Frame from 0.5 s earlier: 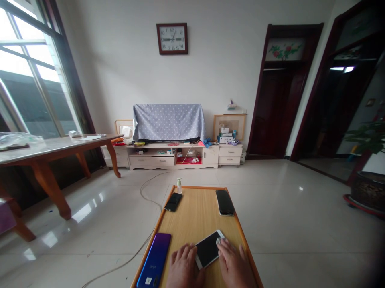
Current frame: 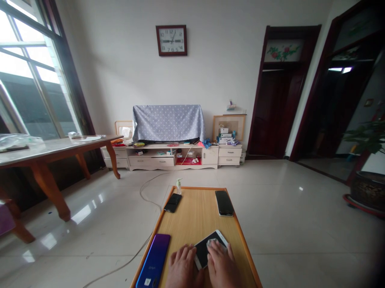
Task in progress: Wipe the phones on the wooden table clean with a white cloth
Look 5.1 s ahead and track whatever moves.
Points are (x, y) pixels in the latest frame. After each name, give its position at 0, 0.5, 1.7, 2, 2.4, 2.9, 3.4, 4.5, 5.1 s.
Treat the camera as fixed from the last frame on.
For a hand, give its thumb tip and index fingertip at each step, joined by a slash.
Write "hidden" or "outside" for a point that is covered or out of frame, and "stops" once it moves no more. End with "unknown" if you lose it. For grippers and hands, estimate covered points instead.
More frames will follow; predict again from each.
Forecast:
small white cloth: (212, 243) (218, 237) (207, 240) (212, 239) (213, 242) (205, 251) (211, 247) stops
right hand: (211, 256)/(206, 247) (220, 248)/(214, 240) (209, 252)/(201, 245) (211, 251)/(206, 242) (215, 254)/(208, 245) (205, 266)/(197, 256) (211, 263)/(205, 251) (216, 255)/(209, 247) (215, 258)/(207, 250)

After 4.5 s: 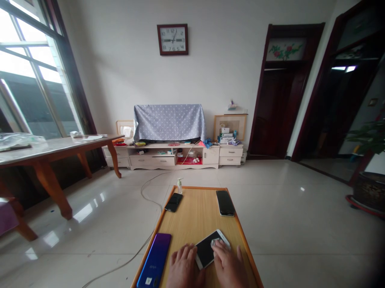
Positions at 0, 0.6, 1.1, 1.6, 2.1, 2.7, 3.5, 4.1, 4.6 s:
small white cloth: (215, 242) (213, 245) (206, 251) (213, 244) (216, 243) (216, 241) (215, 241) (213, 242) (210, 245)
right hand: (217, 255)/(210, 247) (216, 258)/(209, 250) (207, 267)/(199, 257) (214, 260)/(208, 249) (219, 255)/(213, 246) (219, 253)/(213, 245) (217, 253)/(211, 245) (215, 254)/(208, 246) (213, 260)/(205, 250)

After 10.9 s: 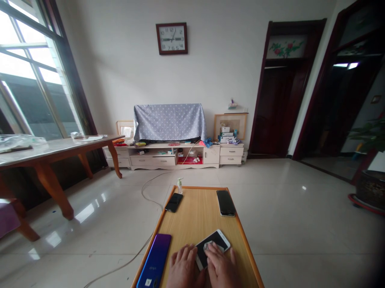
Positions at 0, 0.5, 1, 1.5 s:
right hand: (212, 262)/(203, 251) (211, 262)/(204, 250) (215, 254)/(207, 246) (210, 263)/(202, 253)

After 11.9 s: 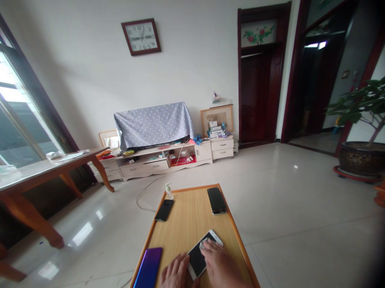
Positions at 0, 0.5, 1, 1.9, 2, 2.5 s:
small white cloth: (204, 244) (198, 253) (194, 256) (209, 240) (209, 243) (213, 236)
right hand: (207, 260)/(199, 249) (200, 270)/(192, 261) (197, 279)/(190, 264) (213, 256)/(206, 244) (213, 262)/(206, 247) (218, 249)/(211, 239)

